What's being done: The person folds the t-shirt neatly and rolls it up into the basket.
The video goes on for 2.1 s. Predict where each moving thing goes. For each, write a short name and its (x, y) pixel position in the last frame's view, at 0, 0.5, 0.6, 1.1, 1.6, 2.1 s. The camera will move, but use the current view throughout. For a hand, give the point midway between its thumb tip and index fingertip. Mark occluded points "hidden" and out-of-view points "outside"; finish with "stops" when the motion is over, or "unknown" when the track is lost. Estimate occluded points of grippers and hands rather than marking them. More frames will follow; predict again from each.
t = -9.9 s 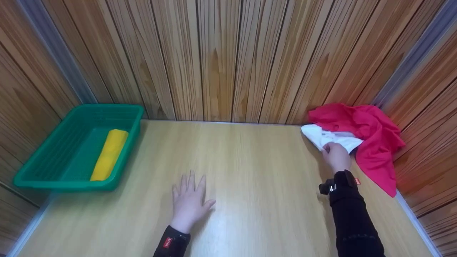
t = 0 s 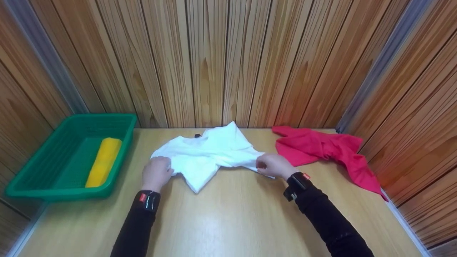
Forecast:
white t-shirt: (212, 152) (212, 152) (212, 152) (212, 153) (213, 161) (218, 164)
left hand: (175, 169) (175, 177) (174, 178) (173, 175) (161, 184) (167, 191)
right hand: (261, 170) (263, 174) (262, 174) (263, 171) (283, 161) (301, 155)

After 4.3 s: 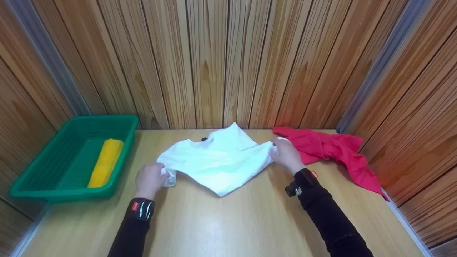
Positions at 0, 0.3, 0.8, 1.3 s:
left hand: (170, 173) (167, 180) (161, 184) (161, 191)
right hand: (274, 148) (250, 172) (243, 188) (248, 193)

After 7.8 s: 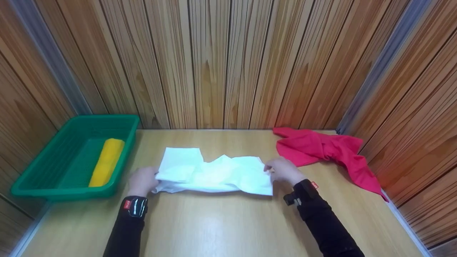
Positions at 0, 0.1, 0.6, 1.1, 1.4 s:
right hand: (271, 175) (265, 172) (240, 184) (246, 175) (267, 159)

